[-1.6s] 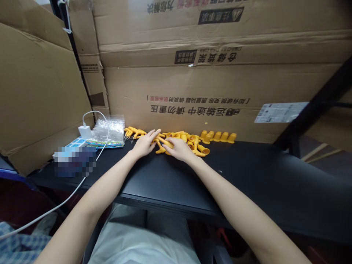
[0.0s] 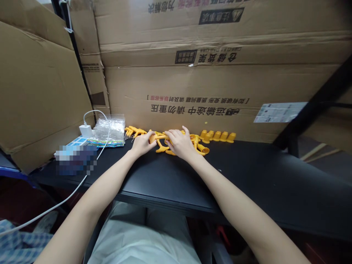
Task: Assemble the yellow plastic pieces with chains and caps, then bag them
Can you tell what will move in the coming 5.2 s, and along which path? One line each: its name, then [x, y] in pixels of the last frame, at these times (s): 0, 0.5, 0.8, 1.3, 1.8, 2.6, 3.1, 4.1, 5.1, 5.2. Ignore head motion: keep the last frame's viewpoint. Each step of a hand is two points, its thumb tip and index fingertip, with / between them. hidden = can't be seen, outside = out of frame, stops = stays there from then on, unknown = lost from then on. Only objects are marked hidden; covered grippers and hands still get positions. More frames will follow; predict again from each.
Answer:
yellow T-handle corkscrew: [154, 136] [154, 137] [151, 135] [140, 130] [136, 129] [132, 125] [140, 128] [136, 130] stops
yellow plastic cap: [169, 138] [170, 137] [178, 132] [218, 144] [217, 142] [216, 139] stops
yellow T-handle corkscrew: [162, 149] [162, 149] [162, 149] [162, 149] [162, 149] [162, 149] [162, 149] [162, 149] [153, 130] [153, 134]
yellow plastic cap: [155, 136] [155, 136] [155, 136] [155, 136] [155, 136] [155, 136] [155, 136] [156, 137] [164, 139] [166, 139]
left hand: [155, 141]/[155, 135] [156, 141]/[155, 135] [153, 139]/[152, 134] [143, 131]/[144, 131] [141, 132]/[140, 129] [137, 131]/[138, 128] [140, 136]/[144, 131] [156, 142]/[162, 142] [158, 133]/[155, 128] [155, 134]/[150, 126]
right hand: [168, 139]/[163, 133] [169, 138]/[165, 137] [179, 133]/[175, 130] [218, 140]/[221, 140] [214, 145]/[214, 143] [212, 146]/[211, 143] [212, 147]/[212, 143] [219, 140]/[215, 137] [165, 142]/[163, 139] [167, 141]/[165, 138]

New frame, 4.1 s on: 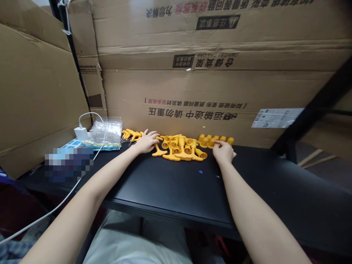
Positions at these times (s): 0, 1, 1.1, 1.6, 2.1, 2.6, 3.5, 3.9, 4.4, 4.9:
yellow T-handle corkscrew: [159, 153] [150, 134] [150, 137] [150, 138] [151, 142] [152, 142] [152, 142] [151, 141] stops
yellow plastic cap: [153, 141] [161, 142] [163, 143] [164, 141] [166, 142] [166, 142] [168, 141] [169, 140] [229, 143] [221, 147]
left hand: [153, 146]/[159, 146] [155, 137]/[152, 132] [152, 138]/[148, 129] [150, 143]/[152, 135] [152, 146]/[152, 138] [153, 146]/[153, 139] [153, 146]/[153, 138] [152, 145]/[151, 138] stops
right hand: [217, 145]/[213, 142] [162, 146]/[160, 143] [164, 145]/[162, 142] [166, 144]/[163, 139] [169, 143]/[165, 140] [171, 142]/[165, 140] [171, 142]/[167, 140] [170, 143]/[166, 140] [224, 139]/[227, 142] [220, 153]/[219, 151]

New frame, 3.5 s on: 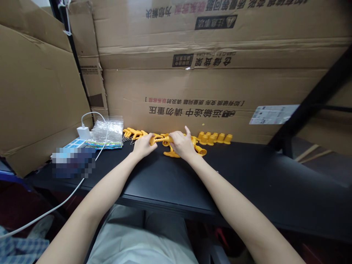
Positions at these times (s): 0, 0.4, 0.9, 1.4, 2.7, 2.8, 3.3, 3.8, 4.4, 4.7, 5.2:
yellow T-handle corkscrew: [153, 140] [152, 139] [150, 139] [150, 138] [130, 125] [129, 125] [142, 127] [139, 130] hidden hidden hidden
yellow plastic cap: [168, 139] [169, 138] [227, 140] [220, 144] stops
yellow T-handle corkscrew: hidden hidden hidden hidden [158, 136] [158, 136] [158, 136] [158, 136] [158, 136] [158, 136] [156, 115]
yellow plastic cap: hidden hidden hidden hidden [150, 141] [150, 141] [150, 141] [150, 141] [151, 140] [150, 140] [151, 128]
left hand: [154, 144]/[154, 137] [153, 143]/[152, 137] [152, 142]/[151, 138] [152, 141]/[151, 137] [138, 133]/[136, 124] [138, 132]/[135, 124] [140, 137]/[146, 130] [143, 137]/[141, 134] [152, 136]/[153, 134] [154, 141]/[155, 140] [154, 125]/[154, 128]
right hand: [172, 140]/[168, 138] [171, 140]/[167, 138] [223, 136]/[225, 139] [219, 149]/[218, 147] [214, 148]/[214, 146] [214, 148]/[214, 146] [215, 148]/[214, 146] [214, 149]/[214, 146] [214, 149]/[215, 147] [214, 149]/[214, 147] [216, 132]/[213, 131]

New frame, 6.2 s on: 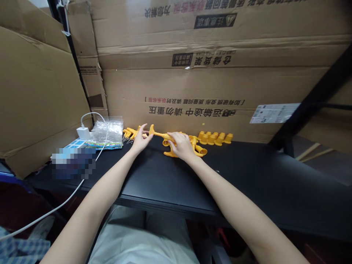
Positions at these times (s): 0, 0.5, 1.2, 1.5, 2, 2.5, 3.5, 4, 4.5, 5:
yellow T-handle corkscrew: [152, 131] [151, 135] [154, 139] [153, 138] [147, 132] [142, 132] [135, 126] [140, 130] stops
yellow plastic cap: [167, 136] [168, 136] [169, 139] [170, 138] [222, 134] [227, 143] [226, 141] stops
left hand: [152, 135]/[148, 125] [152, 139]/[154, 131] [155, 143]/[156, 136] [154, 142]/[154, 135] [148, 137]/[148, 135] [144, 136]/[145, 131] [135, 136]/[140, 127] [144, 136]/[143, 134] [145, 132]/[144, 129] [172, 138]/[172, 134]
right hand: [169, 140]/[166, 134] [171, 139]/[166, 134] [172, 140]/[168, 138] [171, 141]/[168, 137] [219, 135]/[221, 134] [226, 149]/[224, 147] [219, 149]/[219, 146] [220, 150]/[219, 147] [222, 146]/[221, 144] [222, 143]/[219, 141]

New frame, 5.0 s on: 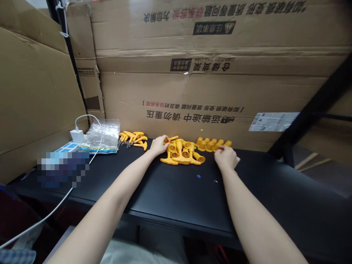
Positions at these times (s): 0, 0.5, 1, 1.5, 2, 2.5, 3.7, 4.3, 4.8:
yellow T-handle corkscrew: [173, 139] [169, 126] [155, 133] [147, 143] [147, 147] [146, 147] [130, 132] stops
yellow plastic cap: [166, 141] [172, 137] [166, 147] [163, 151] [163, 147] [163, 147] [241, 154] [235, 153] [233, 151]
left hand: [169, 143]/[169, 139] [175, 139]/[173, 134] [151, 145]/[156, 135] [148, 146]/[151, 140] [149, 150]/[151, 145] [147, 149]/[149, 144] [139, 139]/[137, 134] [137, 137]/[136, 136] [138, 139]/[136, 137]
right hand: [220, 150]/[217, 148] [175, 128]/[168, 135] [162, 140]/[159, 145] [156, 150]/[159, 155] [165, 147]/[161, 147] [164, 149]/[162, 148] [235, 154]/[240, 154] [232, 154]/[233, 152] [231, 155]/[232, 155]

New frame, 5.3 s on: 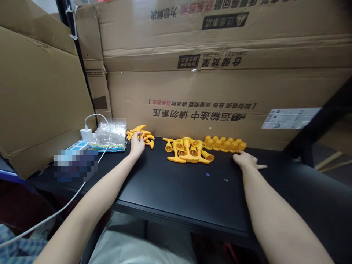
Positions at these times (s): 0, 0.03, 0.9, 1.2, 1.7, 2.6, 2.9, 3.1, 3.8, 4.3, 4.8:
yellow T-handle corkscrew: [139, 129] [139, 129] [146, 132] [145, 133] [145, 133] hidden hidden hidden hidden hidden hidden
yellow T-handle corkscrew: [168, 140] [168, 140] [168, 140] [168, 140] [168, 140] [151, 137] [152, 140] [153, 143] [153, 143] [147, 138] [141, 129]
yellow plastic cap: [169, 147] [169, 147] [169, 147] [169, 147] [166, 146] [164, 141] [167, 140] [168, 141] [168, 142] [169, 140] [174, 140]
left hand: [142, 138]/[143, 134] [142, 138]/[144, 134] [150, 142]/[150, 139] [149, 143]/[149, 140] [150, 143]/[151, 138] [148, 139]/[152, 132] [153, 142]/[155, 135] [155, 146]/[156, 140] [154, 146]/[155, 140] [146, 140]/[148, 135] [146, 138]/[146, 130]
right hand: [236, 154]/[234, 153] [236, 154]/[234, 153] [229, 143]/[224, 140] [182, 140]/[181, 139] [163, 146]/[165, 146] [164, 143]/[161, 138] [168, 141]/[164, 140] [169, 142]/[165, 141] [165, 144]/[163, 140] [171, 141]/[166, 139] [174, 141]/[172, 138]

